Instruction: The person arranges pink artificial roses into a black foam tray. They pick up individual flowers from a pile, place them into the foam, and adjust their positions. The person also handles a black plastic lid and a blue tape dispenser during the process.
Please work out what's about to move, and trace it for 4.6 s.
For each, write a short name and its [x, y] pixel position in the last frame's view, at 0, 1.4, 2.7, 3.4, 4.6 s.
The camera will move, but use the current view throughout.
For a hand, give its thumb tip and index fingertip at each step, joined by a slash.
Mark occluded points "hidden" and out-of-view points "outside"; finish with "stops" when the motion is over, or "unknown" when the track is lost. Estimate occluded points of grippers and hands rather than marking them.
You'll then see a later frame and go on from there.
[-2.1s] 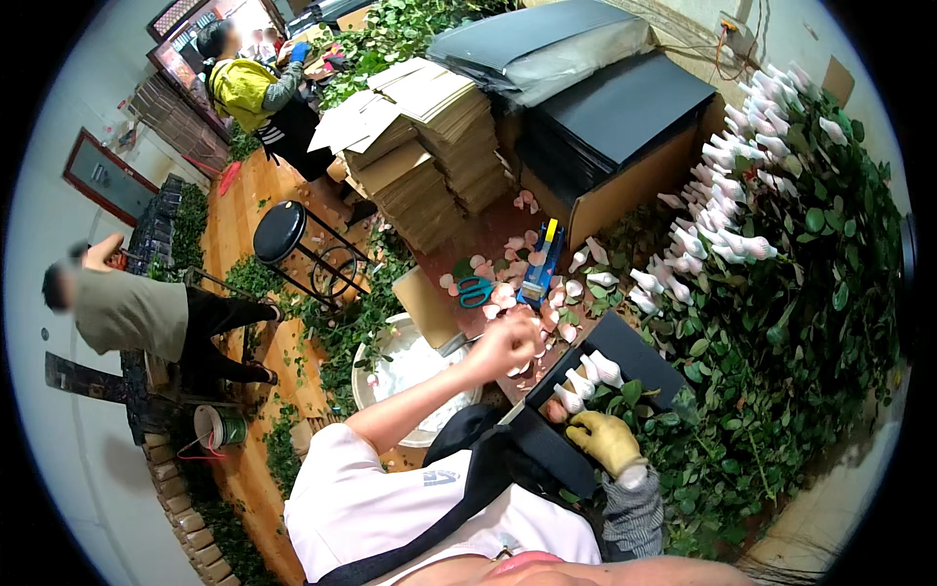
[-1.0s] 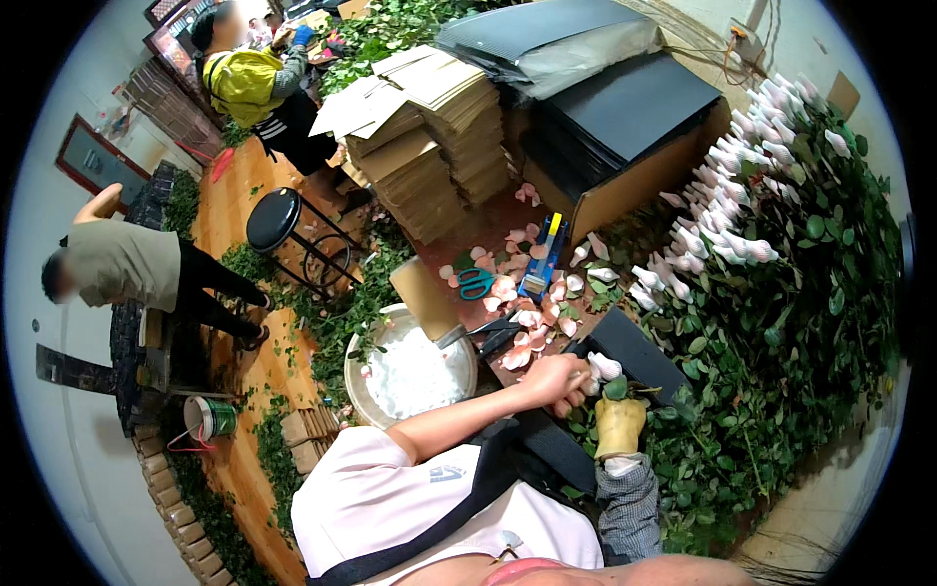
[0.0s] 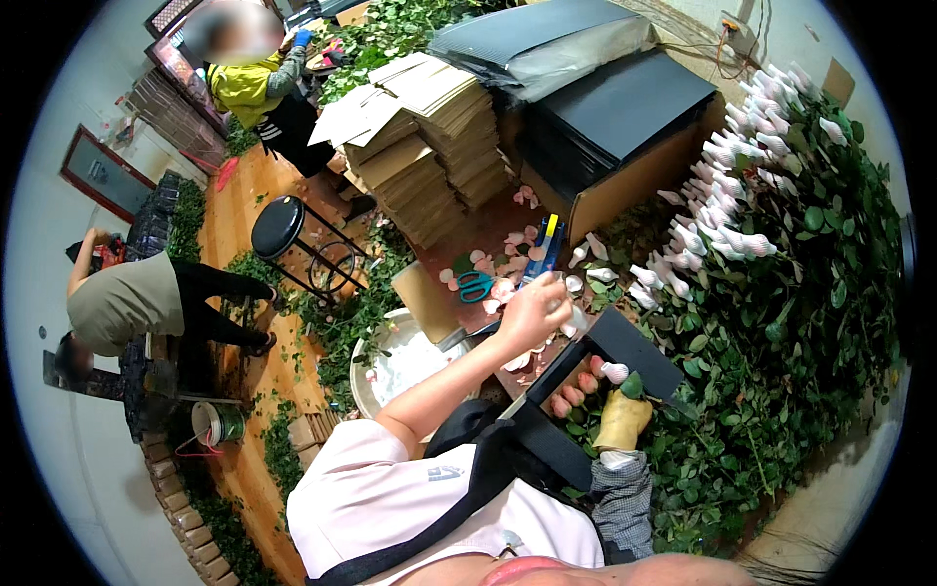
pink rose with leafy stem: [616, 374] [635, 373] [622, 378] [611, 371] [600, 361]
left hand: [569, 301]/[562, 300] [497, 495]/[561, 529] [563, 501]/[563, 500] [599, 373]/[604, 362] [550, 406]/[566, 390]
right hand: [592, 388]/[597, 388] [620, 395]/[628, 387] [612, 399]/[623, 392] [617, 401]/[615, 404] [570, 407]/[577, 410]

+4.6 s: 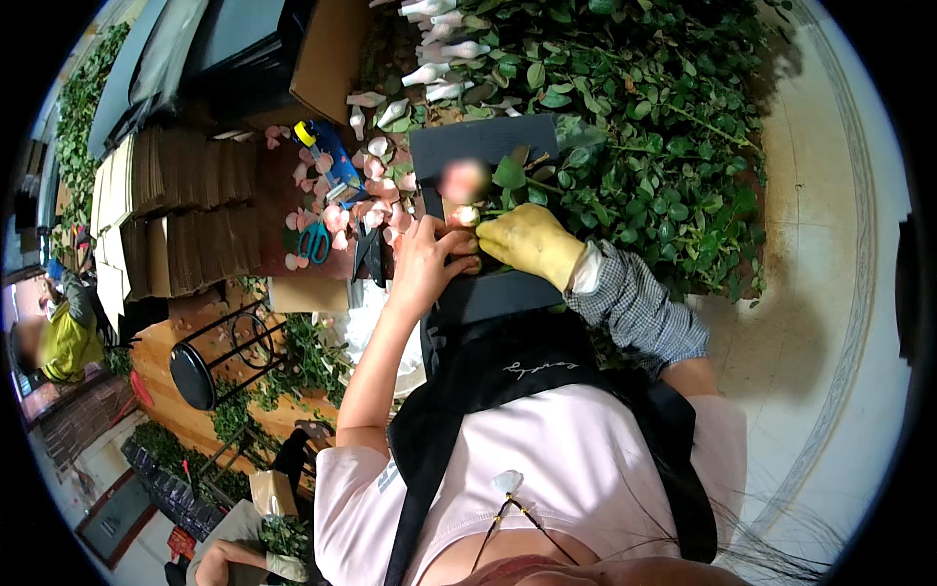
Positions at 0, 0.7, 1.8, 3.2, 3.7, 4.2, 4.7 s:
brown cardboard divider: hidden hidden hidden [162, 239] [470, 227] [472, 235] [459, 222]
left hand: [466, 261]/[463, 235] [446, 233]/[433, 215] [468, 214]/[447, 201] [166, 259]/[159, 249] [444, 231]/[435, 224] [469, 257]/[471, 197] [451, 239]/[460, 196]
right hand: [483, 243]/[492, 238] [475, 213]/[484, 202] [477, 200]/[474, 181] [562, 213]/[561, 180] [484, 227]/[480, 219] [478, 217]/[483, 205] [563, 258]/[544, 209]

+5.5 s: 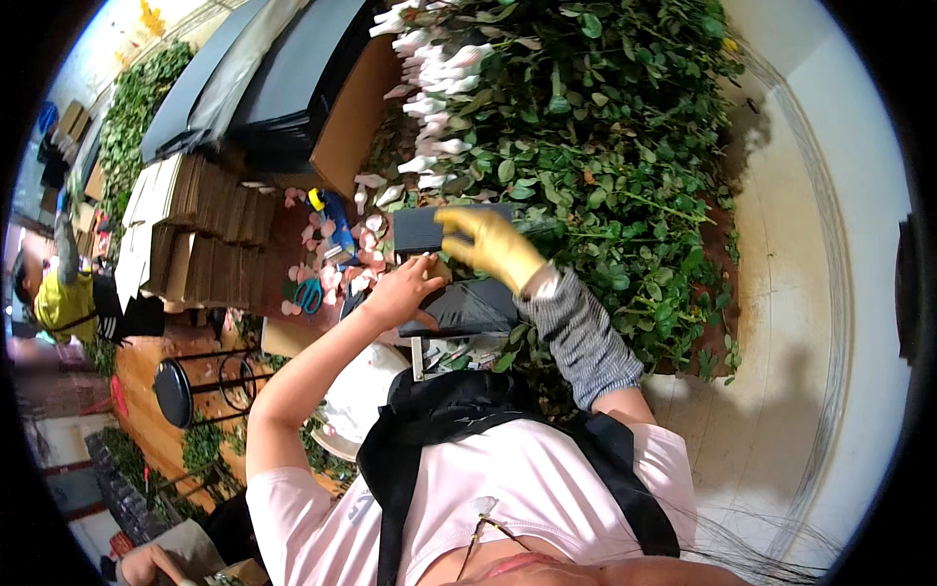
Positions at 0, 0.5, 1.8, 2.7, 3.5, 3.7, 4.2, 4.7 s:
black stapler: [356, 300] [356, 300] [346, 306] [400, 344] [386, 333] [391, 303] [400, 291] [522, 305]
left hand: [432, 327]/[442, 281] [437, 310]/[389, 265] [355, 322]/[361, 315] [406, 369]/[392, 338] [369, 348]/[378, 312] [394, 313]/[404, 316] [405, 288]/[409, 305] [476, 336]/[472, 277]
right hand: [444, 249]/[441, 217] [475, 289]/[473, 271] [459, 319]/[438, 297] [461, 309]/[436, 290] [462, 312]/[438, 291] [461, 314]/[440, 295] [456, 306]/[438, 291] [503, 336]/[505, 343]

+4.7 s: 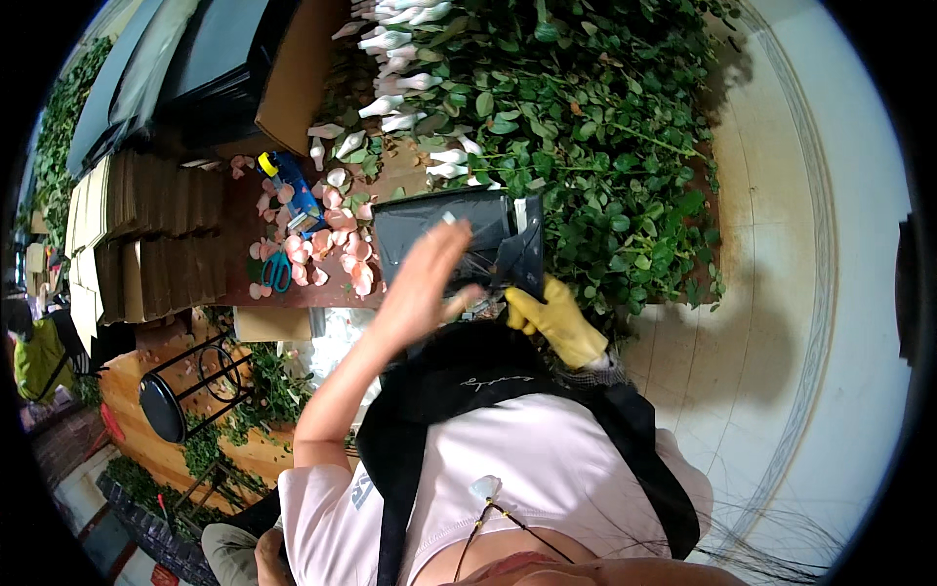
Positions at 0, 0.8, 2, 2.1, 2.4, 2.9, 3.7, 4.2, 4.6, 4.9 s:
rose bouquet in black corrugated wrapper: [457, 243] [451, 246] [443, 245] [443, 245] [443, 245] [443, 245] [443, 245] [443, 245] [440, 244] [435, 239]
black stapler: [524, 256] [517, 269] [345, 274] [347, 276] [339, 266] stops
strip of clear tape: hidden hidden hidden hidden hidden hidden [324, 256] [540, 212] [534, 232] hidden
left hand: [479, 295]/[468, 232] [456, 260]/[462, 248] [352, 293]/[325, 279] [351, 293]/[325, 279] [328, 290]/[308, 273] [332, 290]/[323, 278] [342, 226]/[349, 238] [515, 167]/[514, 160] [498, 258]/[488, 196] [480, 287]/[499, 276]
right hand: [508, 292]/[508, 298] [520, 299]/[516, 303] [317, 228]/[325, 234] [323, 233]/[332, 239] [349, 208]/[361, 230] [357, 221]/[372, 219] [319, 277]/[321, 294] [555, 251]/[539, 269] [563, 250]/[548, 269] [569, 234]/[551, 251]

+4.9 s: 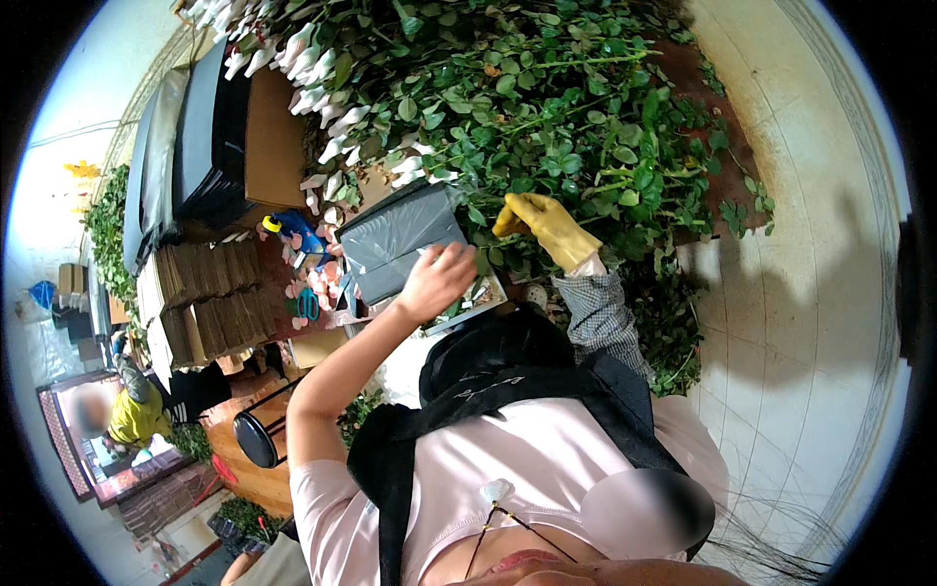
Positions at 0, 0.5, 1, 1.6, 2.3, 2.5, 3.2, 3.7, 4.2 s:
rose bouquet in black corrugated wrapper: [401, 242] [390, 247] [418, 235] [446, 212] [596, 192] [627, 192] [544, 228] [433, 361] [486, 510]
left hand: [452, 273]/[466, 258] [443, 211]/[436, 195] [417, 257]/[390, 228] [388, 283]/[381, 301] [405, 259]/[382, 158] [365, 285]/[348, 163] [457, 325]/[417, 233] [483, 437]/[416, 428] [517, 547]/[510, 516]
right hand: [509, 194]/[502, 218] [493, 252]/[488, 265] [498, 270]/[511, 266] [552, 250]/[544, 241] [693, 331]/[686, 310] [695, 327]/[687, 306] [620, 218]/[610, 213] [375, 322]/[378, 322] [434, 533]/[445, 525]

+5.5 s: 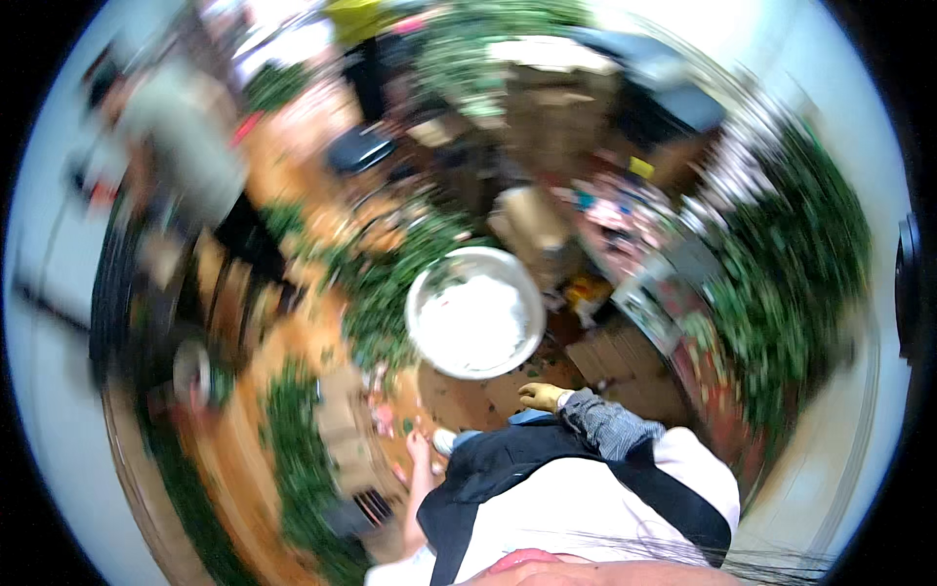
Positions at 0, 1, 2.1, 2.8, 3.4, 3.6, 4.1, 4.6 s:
black corrugated sheet with clear film: hidden [653, 49] [653, 49] [644, 41] [669, 44] [699, 86] [730, 189] [733, 245]
left hand: [419, 425]/[423, 424] [650, 262]/[655, 262] [692, 276]/[699, 270] [608, 52]/[619, 41] [649, 42]/[657, 36] [714, 142]/[724, 132] [640, 88]/[656, 109] [740, 221]/[756, 217]
right hand: [525, 398]/[524, 389] [703, 332]/[710, 323] [743, 339]/[756, 339] [681, 279]/[686, 265] [696, 271]/[700, 261] [755, 216]/[761, 212] [770, 248]/[769, 230] [772, 253]/[771, 233]

